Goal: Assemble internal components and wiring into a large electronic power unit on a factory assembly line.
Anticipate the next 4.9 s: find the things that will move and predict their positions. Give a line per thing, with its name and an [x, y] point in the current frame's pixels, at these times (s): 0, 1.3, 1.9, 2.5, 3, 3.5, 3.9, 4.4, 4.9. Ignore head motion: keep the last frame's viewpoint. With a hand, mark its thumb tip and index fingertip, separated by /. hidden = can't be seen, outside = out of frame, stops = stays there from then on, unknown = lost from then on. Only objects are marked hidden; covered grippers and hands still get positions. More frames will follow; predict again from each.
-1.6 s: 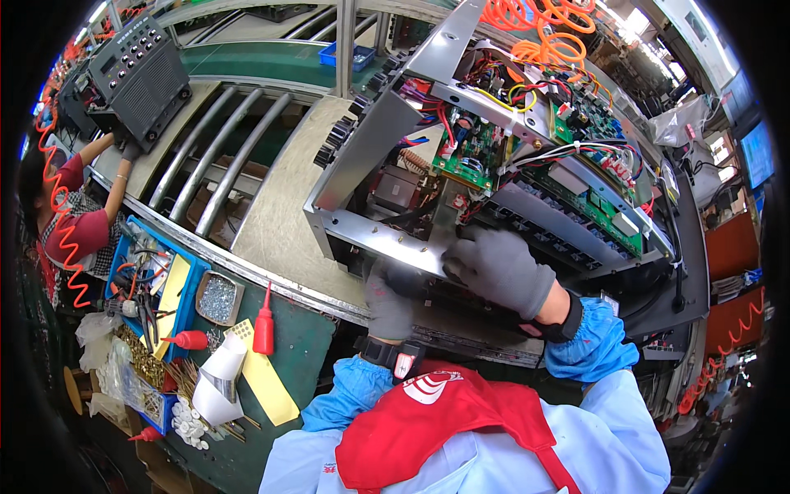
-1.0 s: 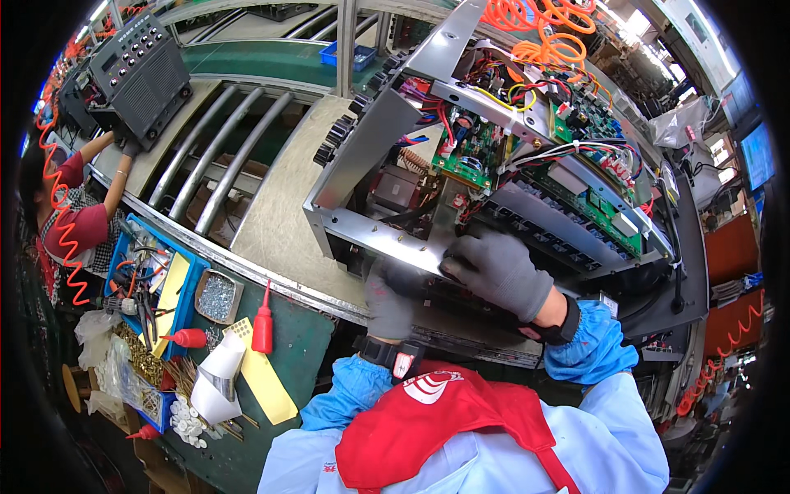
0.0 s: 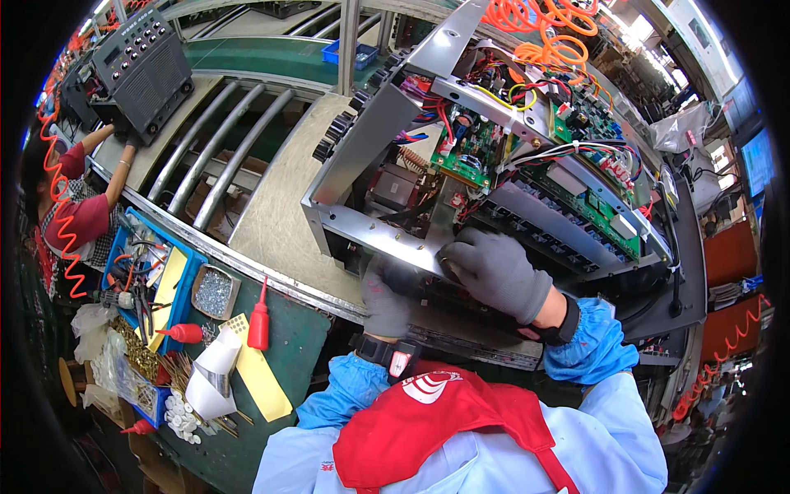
left hand: [415, 279]/[402, 253] [413, 273]/[399, 248] [413, 275]/[400, 252] [376, 260]/[390, 247] [383, 259]/[393, 247] [414, 272]/[399, 253] [413, 272]/[398, 251] [391, 263]/[397, 249] [386, 262]/[396, 248]

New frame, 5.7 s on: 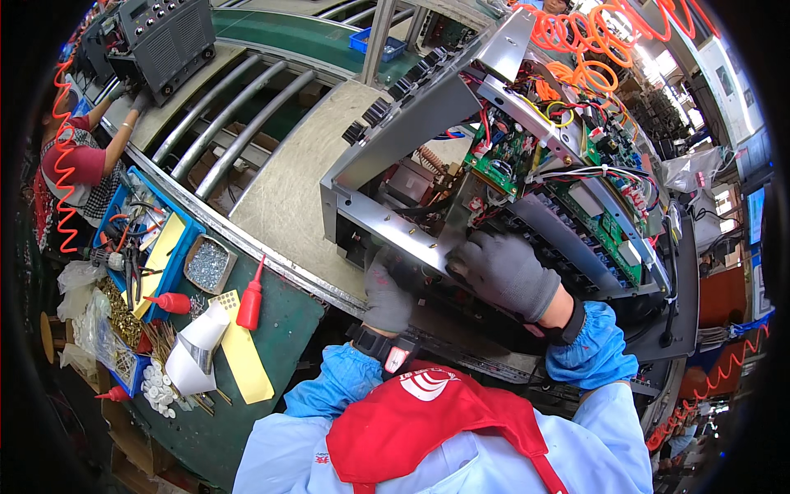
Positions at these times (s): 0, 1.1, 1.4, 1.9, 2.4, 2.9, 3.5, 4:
left hand: [418, 270]/[404, 246] [412, 268]/[404, 245] [410, 268]/[404, 245] [415, 266]/[400, 247] [405, 264]/[395, 246] [394, 253]/[397, 241] [422, 271]/[407, 244] [417, 273]/[403, 246]
right hand: [462, 267]/[465, 258] [455, 264]/[469, 258] [466, 266]/[465, 256] [473, 267]/[463, 258] [465, 265]/[467, 257] [466, 266]/[470, 253] [483, 279]/[471, 268] [488, 283]/[466, 263]

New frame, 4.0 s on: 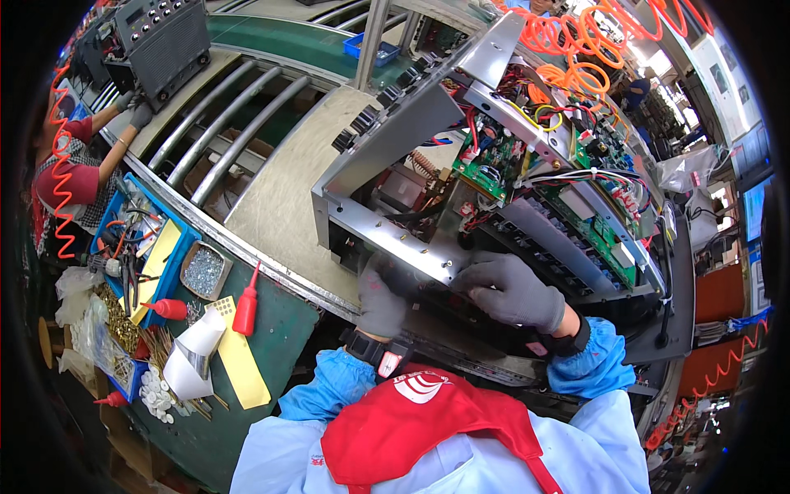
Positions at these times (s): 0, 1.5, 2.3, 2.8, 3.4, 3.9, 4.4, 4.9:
left hand: [410, 278]/[396, 251] [401, 285]/[390, 250] [385, 265]/[392, 254] [383, 266]/[384, 252] [367, 254]/[385, 249] [370, 257]/[384, 251] [393, 272]/[389, 256] [368, 254]/[383, 248]
right hand: [480, 287]/[458, 268] [493, 299]/[491, 289] [462, 267]/[470, 258] [430, 259]/[439, 251] [428, 258]/[433, 251] [421, 258]/[439, 253] [424, 258]/[440, 255] [452, 253]/[441, 237]

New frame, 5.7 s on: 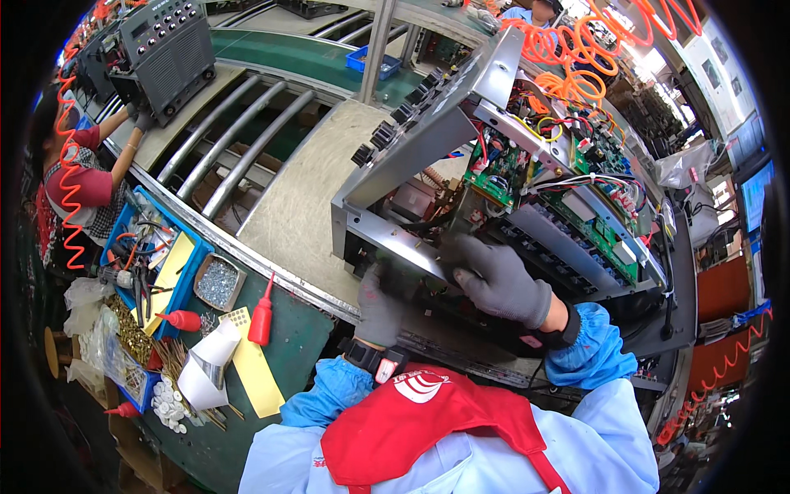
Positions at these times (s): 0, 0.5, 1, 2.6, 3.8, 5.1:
left hand: [380, 262]/[393, 256] [406, 272]/[398, 259] [391, 268]/[395, 258] [375, 267]/[389, 259] stops
right hand: [464, 271]/[453, 252] [462, 267]/[454, 253] [466, 270]/[459, 253] [495, 297]/[492, 286] [421, 253]/[428, 243] [417, 250]/[434, 245]

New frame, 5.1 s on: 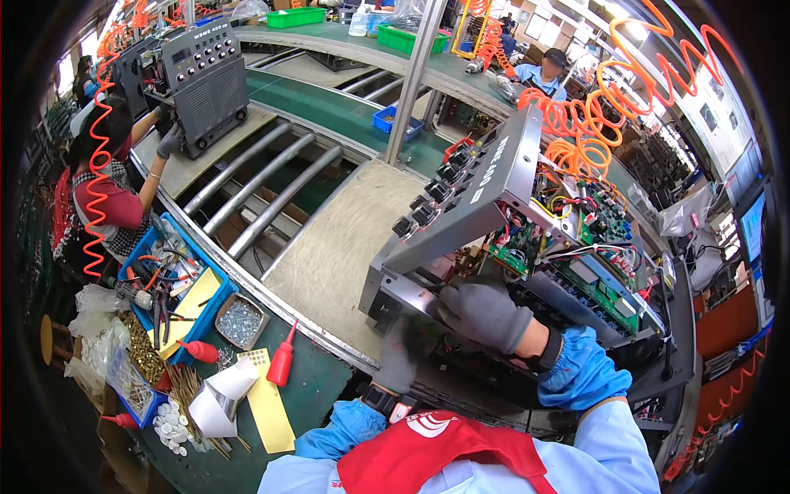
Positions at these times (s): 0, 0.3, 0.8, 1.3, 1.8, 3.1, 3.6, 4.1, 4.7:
right hand: [439, 308]/[454, 305] [443, 310]/[452, 305] [441, 311]/[455, 307] [439, 311]/[454, 307] [445, 310]/[448, 304] [436, 307]/[448, 303] [436, 308]/[447, 302] [451, 314]/[446, 291] [457, 312]/[448, 290]

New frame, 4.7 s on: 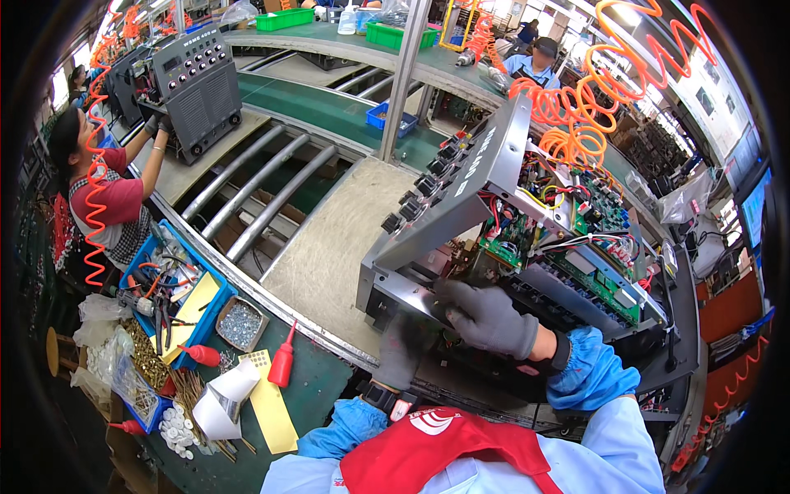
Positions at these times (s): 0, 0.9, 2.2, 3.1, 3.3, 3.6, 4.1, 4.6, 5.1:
small green circuit board: [418, 332] [418, 332] hidden hidden hidden hidden hidden hidden [428, 311]
left hand: [400, 315]/[415, 307] [401, 313]/[415, 306] [410, 307]/[412, 292] [360, 298]/[365, 285] [363, 302]/[367, 289] [360, 308]/[364, 294] [351, 308]/[356, 294] [386, 313]/[392, 299] [432, 326]/[425, 308]
right hand: [452, 308]/[443, 286] [454, 309]/[440, 285] [309, 337]/[293, 325] [252, 335]/[250, 331] [245, 330]/[245, 327] [251, 330]/[248, 324] [252, 328]/[251, 326] [268, 334]/[268, 329] [444, 285]/[438, 278]

